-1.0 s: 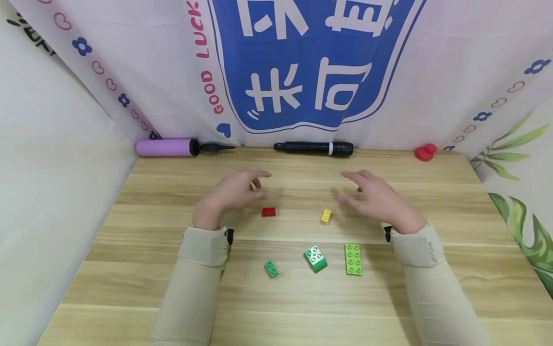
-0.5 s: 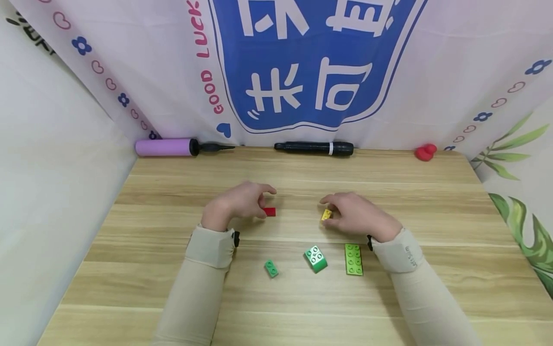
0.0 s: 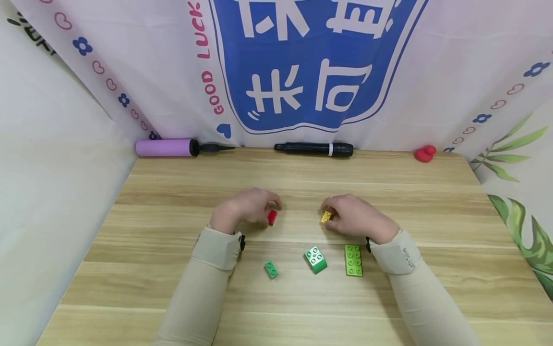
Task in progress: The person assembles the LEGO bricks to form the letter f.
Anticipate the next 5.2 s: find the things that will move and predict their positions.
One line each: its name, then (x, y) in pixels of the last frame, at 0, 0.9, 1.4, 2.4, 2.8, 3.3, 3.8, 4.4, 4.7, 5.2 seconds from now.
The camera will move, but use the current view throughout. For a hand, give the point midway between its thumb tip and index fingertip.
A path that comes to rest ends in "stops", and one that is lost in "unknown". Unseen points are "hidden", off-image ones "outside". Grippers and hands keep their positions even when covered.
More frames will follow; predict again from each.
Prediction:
small red brick: (272, 217) (286, 210) stops
small yellow brick: (326, 217) (309, 212) (295, 207) (290, 208) stops
left hand: (267, 216) (279, 211) stops
right hand: (315, 217) (301, 213) (287, 208) (282, 208) (282, 209) (282, 209) (282, 209) (312, 202) (311, 208) (326, 239)

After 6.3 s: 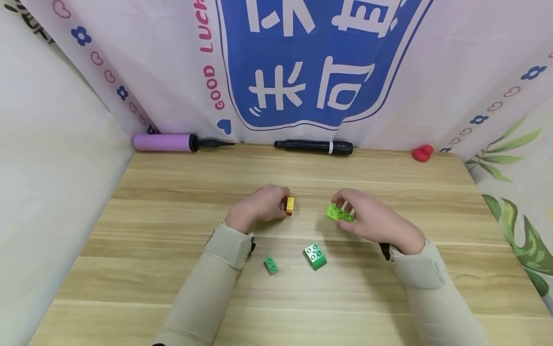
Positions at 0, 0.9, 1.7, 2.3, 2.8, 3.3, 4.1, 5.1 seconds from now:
lime green flat plate: (340, 213) (298, 200) stops
left hand: (280, 209) (280, 210) (280, 209) (277, 202) stops
right hand: (327, 213) (290, 201) (287, 201) (288, 202) (286, 202) (285, 202) (285, 205) (265, 257)

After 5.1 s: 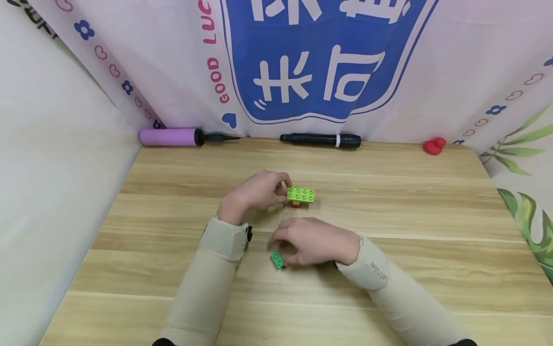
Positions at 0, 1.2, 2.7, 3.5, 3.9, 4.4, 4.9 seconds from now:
small green brick: (277, 260) (300, 192) stops
right hand: (270, 253) (291, 193) (290, 192) (290, 194) (291, 192) (304, 207) (309, 251)

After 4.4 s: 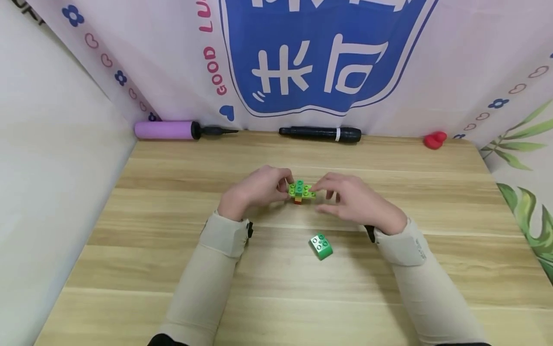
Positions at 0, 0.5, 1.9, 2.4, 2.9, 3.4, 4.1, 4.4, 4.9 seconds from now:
green curved brick: (321, 246) (320, 247) (325, 200) (310, 175) (311, 180) (308, 183) (309, 186) (308, 187) (308, 175)
right hand: (304, 202) (309, 247) (310, 205) (295, 176) (294, 183) (294, 186) (294, 187) (293, 188) (296, 181)

